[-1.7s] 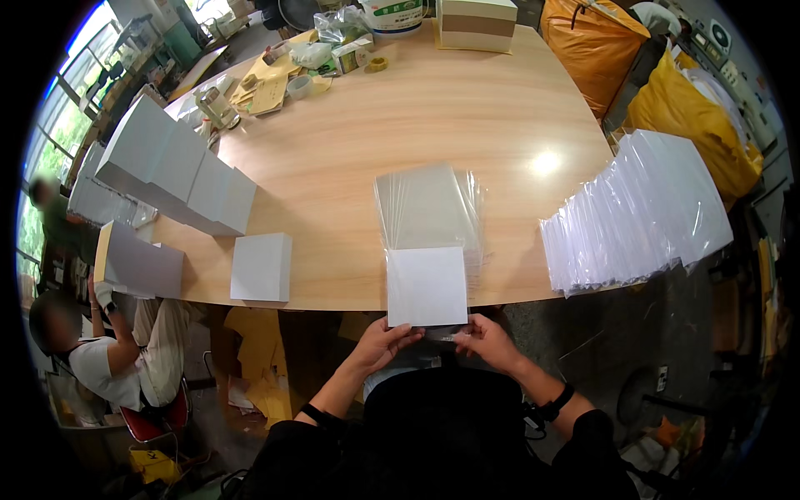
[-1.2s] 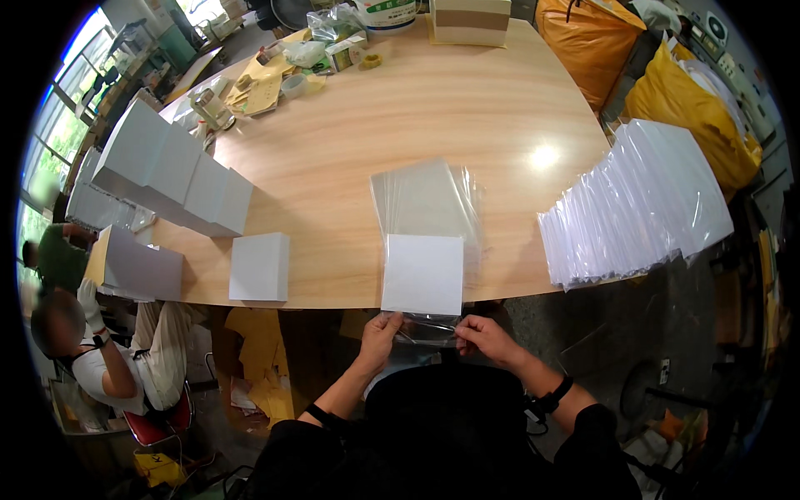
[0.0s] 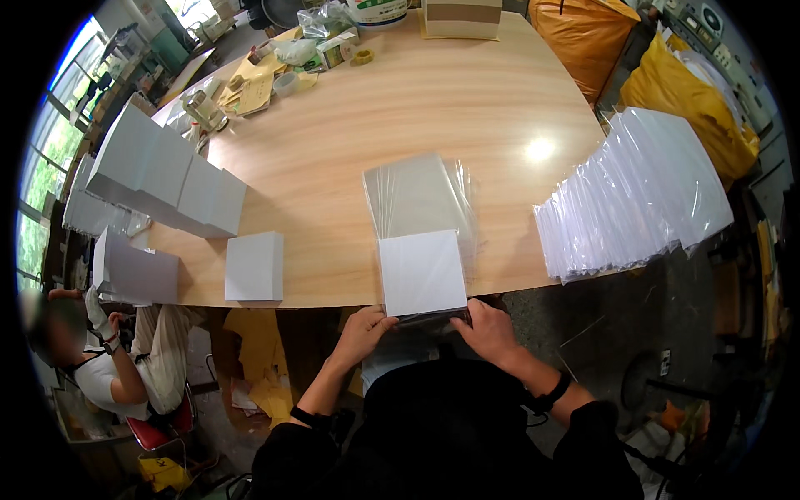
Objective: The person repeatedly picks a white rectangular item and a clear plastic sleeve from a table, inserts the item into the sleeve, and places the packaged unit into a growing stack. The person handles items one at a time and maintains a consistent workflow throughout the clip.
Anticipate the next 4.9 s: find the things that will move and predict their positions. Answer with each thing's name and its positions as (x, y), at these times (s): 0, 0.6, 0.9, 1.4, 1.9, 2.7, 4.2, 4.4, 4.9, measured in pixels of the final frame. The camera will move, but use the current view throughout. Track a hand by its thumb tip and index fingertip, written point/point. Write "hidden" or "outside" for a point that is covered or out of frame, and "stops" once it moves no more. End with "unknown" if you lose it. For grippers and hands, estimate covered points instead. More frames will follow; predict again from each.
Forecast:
white paper stack: (422, 272) (425, 275) (425, 273) (423, 266) (423, 265) (423, 266) (428, 286) (428, 285) (420, 289)
left hand: (395, 319)/(391, 325) (393, 319)/(386, 314) (392, 315)/(388, 318) (377, 299)/(398, 317) (374, 304)/(374, 315) (467, 337)/(462, 331) (382, 314)/(391, 314) (385, 309)/(403, 309) (382, 307)/(396, 316)
right hand: (455, 322)/(472, 315) (459, 317)/(474, 317) (458, 316)/(458, 315) (463, 301)/(466, 316) (459, 317)/(450, 328) (474, 303)/(456, 318) (470, 298)/(471, 311) (473, 296)/(459, 313) (468, 299)/(450, 322)

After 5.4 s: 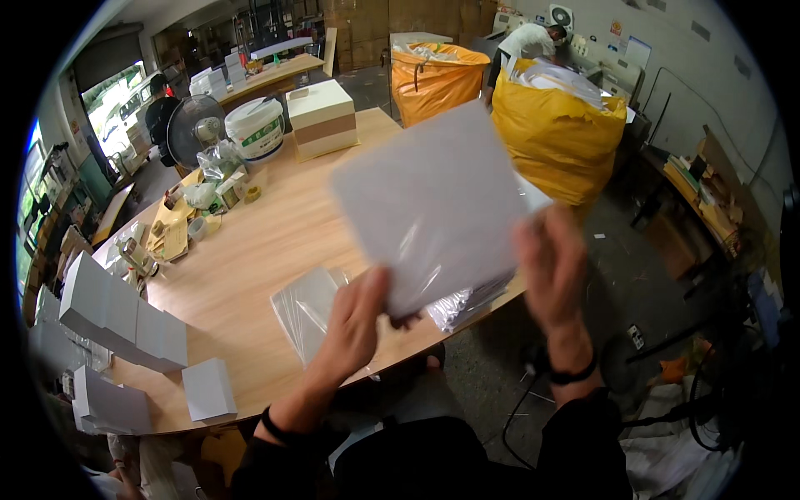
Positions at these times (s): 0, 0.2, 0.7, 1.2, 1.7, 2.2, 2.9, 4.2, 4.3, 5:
white paper stack: (431, 206) (489, 186) (496, 188) stops
clear plastic sleeve: (431, 206) (489, 186) (496, 188) stops
white paper stack: (208, 390) (208, 390) (208, 390) (208, 390) (204, 382) (202, 380) (203, 380) (202, 377) (200, 381) (265, 384)
left hand: (383, 283)/(402, 305) (475, 208)/(467, 270) (307, 334)/(301, 331) (235, 410)/(208, 403) (213, 403)/(200, 398) (209, 405)/(203, 402) (213, 405)/(203, 401) (215, 407)/(204, 400) (219, 409)/(206, 402) (257, 404)/(242, 381)
right hand: (519, 230)/(530, 243) (556, 174)/(550, 181) (583, 192)/(564, 176) (462, 356)/(477, 363) (276, 387)/(273, 383) (218, 397)/(216, 392) (221, 395)/(220, 398) (210, 377)/(220, 385) (205, 373)/(211, 386) (285, 383)/(274, 369)

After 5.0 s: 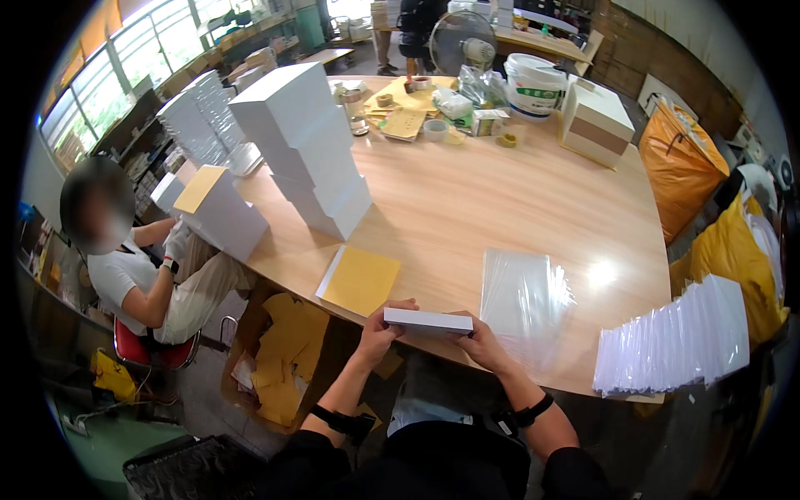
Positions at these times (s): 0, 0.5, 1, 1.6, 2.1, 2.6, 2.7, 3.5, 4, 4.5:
white paper stack: (428, 321) (423, 318) (557, 406) (550, 405) (550, 403) (550, 403) (552, 403) (549, 399) (544, 404) (515, 395)
left hand: (401, 331)/(405, 302) (403, 322)/(407, 305) (521, 338)/(555, 320) (520, 342)/(536, 322) (515, 323)/(518, 318) (484, 347)/(490, 343) (486, 332)/(492, 327) (475, 317)/(476, 317) (492, 355)/(497, 339) (490, 346)/(489, 335)
right hand: (447, 334)/(446, 315) (448, 341)/(451, 324) (570, 421)/(566, 407) (565, 419)/(559, 406) (563, 417)/(558, 405) (565, 417)/(559, 406) (566, 418)/(560, 406) (565, 413)/(560, 401) (563, 419)/(558, 403) (535, 405)/(526, 396)

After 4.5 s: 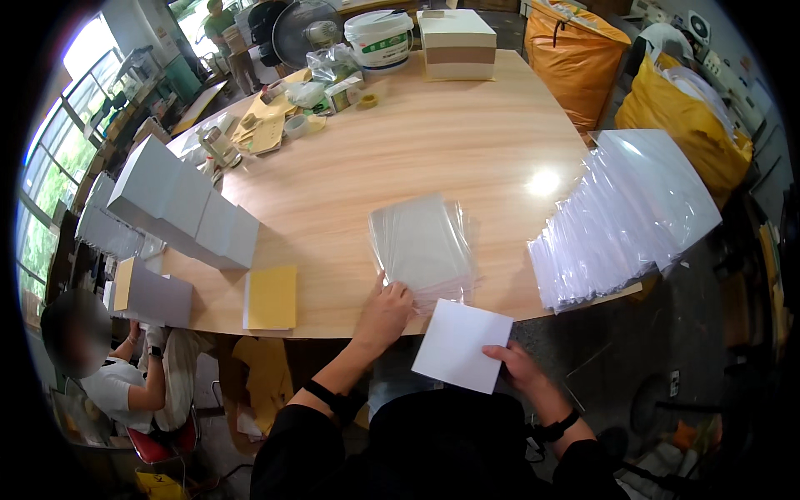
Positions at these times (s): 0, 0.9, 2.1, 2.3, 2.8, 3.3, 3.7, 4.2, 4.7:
white paper stack: (462, 346) (449, 330) (449, 322) (440, 326) (434, 315) (429, 322) (422, 327) (430, 319) (432, 314)
clear plastic sleeve: (422, 256) (424, 262) (405, 275) (410, 280) (422, 292) (423, 306) (421, 312) (430, 315) (432, 318)
left hand: (412, 308)/(406, 298) (400, 308)/(394, 295) (400, 319)/(412, 305) (409, 306)/(418, 299) (423, 339)/(431, 334) (419, 343)/(426, 342) (408, 348)/(412, 348) (408, 347)/(413, 345) (414, 352)/(413, 359)
right hand: (486, 349)/(477, 342) (470, 338)/(460, 335) (467, 339)/(456, 336) (455, 347)/(448, 347) (445, 344)/(434, 349) (457, 352)/(463, 357) (466, 353)/(467, 359) (469, 359)/(469, 364) (476, 358)/(474, 361)

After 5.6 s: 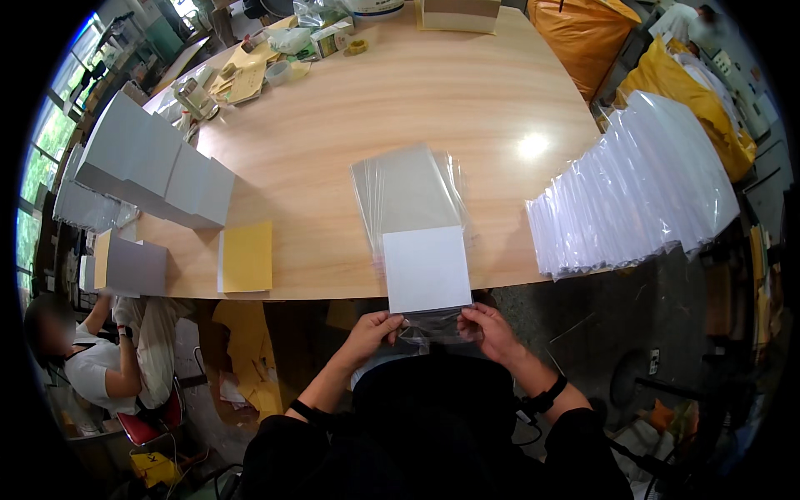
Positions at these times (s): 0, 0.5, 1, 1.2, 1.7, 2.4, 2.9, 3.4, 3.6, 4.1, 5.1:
white paper stack: (426, 269) (426, 267) (424, 269) (421, 262) (423, 259) (420, 260) (423, 260) (422, 260) (421, 256) (422, 257) (416, 284)
left hand: (398, 317)/(404, 325) (395, 314)/(381, 313) (387, 308)/(400, 324) (380, 298)/(393, 315) (375, 290)/(388, 313) (377, 296)/(388, 314) (437, 332)/(432, 325) (457, 334)/(454, 328) (410, 352)/(406, 349) (323, 323)/(322, 306) (370, 301)/(381, 311)
right hand: (466, 309)/(462, 317) (457, 314)/(474, 314) (459, 307)/(450, 314) (459, 299)/(447, 312) (467, 290)/(444, 315) (458, 294)/(449, 312) (463, 325)/(449, 331) (463, 304)/(449, 314) (460, 284)/(449, 293) (479, 303)/(480, 294) (465, 298)/(458, 310)

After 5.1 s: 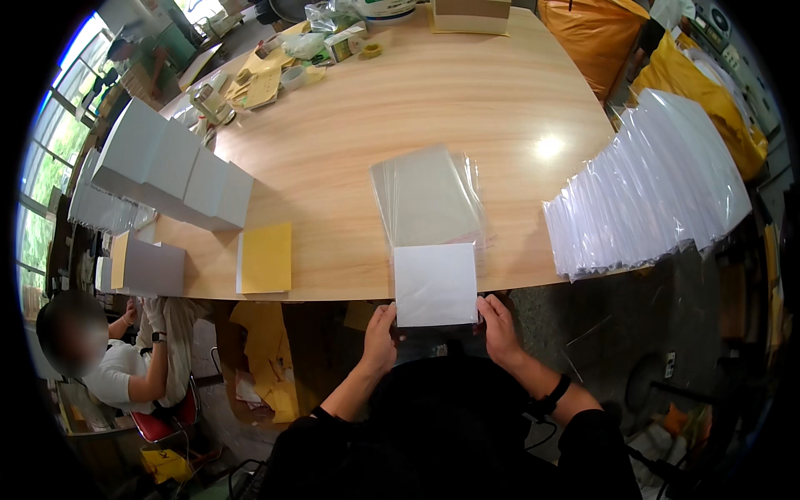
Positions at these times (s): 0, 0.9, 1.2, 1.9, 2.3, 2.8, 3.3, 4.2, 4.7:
white paper stack: (435, 285) (450, 275) (663, 120) (661, 142) (681, 159) (706, 161) hidden hidden hidden
clear plastic sleeve: (435, 285) (451, 276) (664, 120) (661, 142) (681, 159) (706, 161) hidden hidden hidden
yellow paper sheet: (266, 257) (266, 257) (266, 257) (266, 257) (266, 257) (258, 260) (233, 280) hidden hidden
white paper stack: (240, 261) (240, 261) (240, 261) (240, 261) (240, 261) (240, 261) (240, 261) (240, 261) (277, 277)
left hand: (389, 302)/(399, 312) (409, 312)/(422, 320) (675, 206)/(630, 264) (627, 54)/(633, 110) (645, 77)/(640, 96) (316, 239)/(291, 229) (223, 314)/(225, 316) (253, 287)/(240, 293) (278, 284)/(259, 278)
right hand: (483, 299)/(476, 311) (514, 335)/(524, 325) (771, 214)/(757, 216) (758, 208)/(728, 180) (750, 228)/(737, 194) (641, 299)/(636, 313) (474, 284)/(483, 290) (465, 281)/(477, 287) (342, 309)/(356, 320)

